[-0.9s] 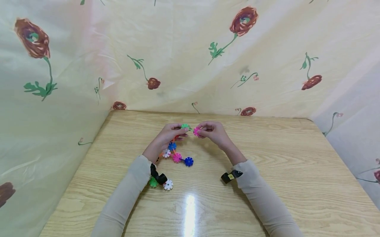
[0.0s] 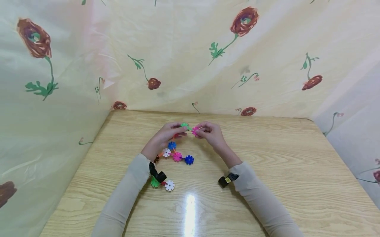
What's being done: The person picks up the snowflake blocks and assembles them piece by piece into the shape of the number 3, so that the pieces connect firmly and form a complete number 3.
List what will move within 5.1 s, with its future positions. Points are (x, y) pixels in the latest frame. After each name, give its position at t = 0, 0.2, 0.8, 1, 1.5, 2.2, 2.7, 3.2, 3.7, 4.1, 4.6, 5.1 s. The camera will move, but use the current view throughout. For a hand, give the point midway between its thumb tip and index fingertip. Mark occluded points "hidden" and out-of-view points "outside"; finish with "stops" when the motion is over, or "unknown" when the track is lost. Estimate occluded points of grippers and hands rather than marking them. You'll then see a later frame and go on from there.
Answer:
multicolored snowflake block assembly: (170, 151) (170, 151) (173, 146) (175, 144) (179, 143) (181, 136) (188, 135) (198, 134) (205, 135) stops
pink snowflake block: (195, 132) (196, 132) (201, 131) (203, 130) (207, 130) (210, 136) (213, 144) (218, 153) (218, 159) (215, 162) stops
left hand: (193, 127) (192, 126) (169, 136) (165, 145) (166, 155) (165, 139) (170, 139) (178, 134) (187, 133) (186, 132) stops
right hand: (202, 130) (202, 130) (208, 129) (210, 128) (213, 128) (217, 136) (220, 146) (225, 155) (227, 162) (225, 164) (229, 148) (228, 148)

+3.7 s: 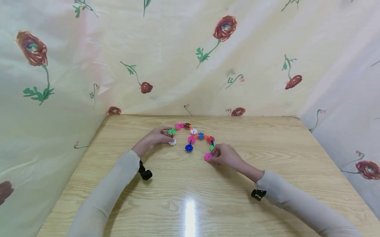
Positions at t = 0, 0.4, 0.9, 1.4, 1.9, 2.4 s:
multicolored snowflake block assembly: (195, 135) (196, 136) (196, 136) (196, 136) (198, 142) (200, 144)
pink snowflake block: (208, 157) (205, 160) (206, 160) (205, 161) (194, 169) (190, 169)
right hand: (217, 159) (215, 162) (218, 146) (217, 146) (213, 158) (211, 161)

